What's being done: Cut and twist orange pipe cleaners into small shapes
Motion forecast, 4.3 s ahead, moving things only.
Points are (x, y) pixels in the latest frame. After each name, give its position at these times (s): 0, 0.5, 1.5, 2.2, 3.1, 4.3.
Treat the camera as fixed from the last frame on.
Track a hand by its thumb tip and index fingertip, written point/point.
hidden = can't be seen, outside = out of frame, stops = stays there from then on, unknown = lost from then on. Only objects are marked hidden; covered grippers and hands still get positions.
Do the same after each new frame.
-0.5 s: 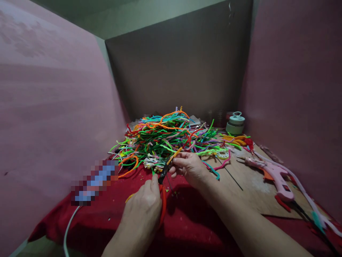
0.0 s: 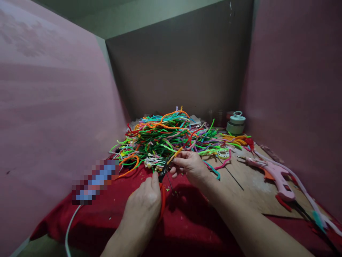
left hand: (149, 189)/(155, 176) (152, 187)/(158, 174) (155, 193)/(160, 180) (152, 190)/(159, 176) (154, 188)/(160, 178) (156, 185)/(162, 176)

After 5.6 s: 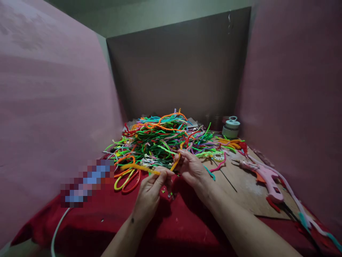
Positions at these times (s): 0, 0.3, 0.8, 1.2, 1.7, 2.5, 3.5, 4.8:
yellow-orange pipe cleaner: (157, 173) (148, 168) (162, 174) (153, 154) (151, 158) (151, 159) (173, 177) (169, 189)
left hand: (165, 173)/(173, 176) (155, 166)/(161, 168) (145, 149)/(151, 147) (172, 155)/(172, 155) (168, 153)/(163, 159) (167, 158)/(169, 161) (170, 163)/(171, 167) (167, 161)/(166, 163)
right hand: (180, 151)/(180, 152) (181, 149)/(182, 150) (178, 151)/(177, 155) (173, 158)/(172, 161) (166, 168)/(167, 171) (169, 165)/(167, 167) (170, 161)/(171, 160) (171, 163)/(174, 162)

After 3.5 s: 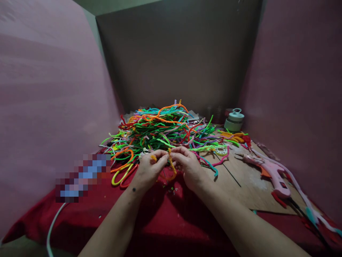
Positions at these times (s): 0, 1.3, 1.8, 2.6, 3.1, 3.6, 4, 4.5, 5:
yellow-orange pipe cleaner: (174, 173) (170, 185) (174, 172) (157, 201) (159, 167) (156, 162) (156, 159) (154, 165) (154, 168)
scissors with red and yellow handles: (125, 174) (125, 174) (125, 174) (124, 191) (142, 187) (164, 182) (160, 183) (157, 184) (155, 187)
left hand: (170, 157)/(172, 162) (168, 155)/(167, 158) (145, 173)/(145, 166) (113, 202)/(119, 194) unknown
right hand: (171, 156)/(172, 155) (172, 157)/(175, 156) (199, 145)/(200, 143) (182, 157)/(182, 154) (178, 151)/(183, 149) (174, 153)/(179, 150) (172, 154)/(177, 151) (171, 156)/(176, 152) (172, 159)/(176, 150)

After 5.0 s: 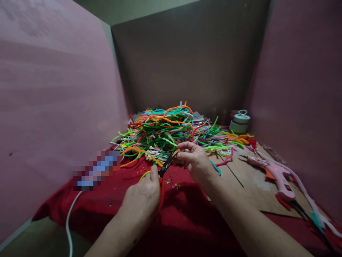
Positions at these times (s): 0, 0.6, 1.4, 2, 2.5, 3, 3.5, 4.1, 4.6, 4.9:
yellow-orange pipe cleaner: (159, 163) (150, 165) (164, 177) (175, 174) (188, 177) (191, 169) (170, 153) (175, 140) (174, 143) (172, 144)
scissors with red and yellow handles: (160, 179) (161, 180) (156, 177) (142, 182) (139, 169) (128, 165) stops
left hand: (149, 184)/(154, 168) (147, 183)/(154, 168) (152, 186)/(153, 169) (141, 189)/(142, 181) (140, 165)/(134, 168) (186, 164)/(191, 173) (149, 138)/(154, 137) (181, 142)/(186, 143) (169, 135)/(170, 137) (165, 134)/(166, 137)
right hand: (176, 155)/(180, 148) (180, 159)/(178, 150) (180, 155)/(182, 146) (188, 148)/(191, 142) (190, 149)/(192, 138) (195, 141)/(197, 133) (189, 138)/(188, 139) (182, 145)/(179, 145) (177, 148)/(174, 152) (174, 151)/(173, 157)

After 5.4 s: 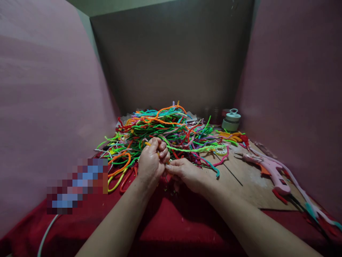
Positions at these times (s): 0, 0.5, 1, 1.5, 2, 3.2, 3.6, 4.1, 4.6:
yellow-orange pipe cleaner: (159, 153) (161, 168) (161, 167) (163, 145) (168, 135) (170, 139) (169, 139) (166, 142) (171, 144)
left hand: (159, 137)/(159, 143) (154, 135)/(154, 141) (151, 132)/(159, 138) (137, 130)/(150, 131) (172, 147)/(175, 147) (177, 148)/(177, 151) (175, 147)/(175, 152) (173, 145)/(171, 149) (177, 149)/(176, 154)
right hand: (164, 168)/(170, 176) (165, 164)/(163, 177) (163, 173)/(163, 177) (168, 159)/(168, 166) (172, 152)/(169, 157) (175, 155)/(173, 159) (173, 155)/(174, 160) (172, 158)/(175, 165) (174, 159)/(177, 163)

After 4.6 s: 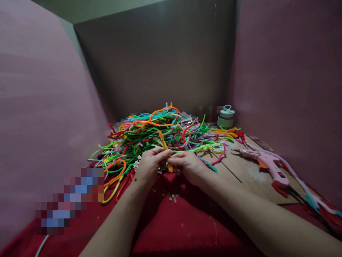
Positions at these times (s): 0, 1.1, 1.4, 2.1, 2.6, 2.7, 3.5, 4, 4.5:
yellow-orange pipe cleaner: (165, 147) (174, 142) (171, 145) (178, 151) (167, 156) (163, 155) (159, 158) (167, 150) (175, 150)
left hand: (172, 151)/(171, 157) (179, 160)/(176, 166) (169, 156)/(169, 155) (169, 159)/(172, 158) (167, 166)/(165, 172) (168, 165)/(165, 170) (168, 161)/(167, 165) (169, 158)/(164, 166) (170, 158)/(170, 162)
right hand: (169, 162)/(173, 166) (174, 151)/(174, 153) (171, 155)/(173, 157) (171, 165)/(175, 166) (170, 167)/(171, 171) (170, 165)/(171, 169) (169, 165)/(171, 168) (168, 166)/(169, 170) (172, 160)/(174, 164)

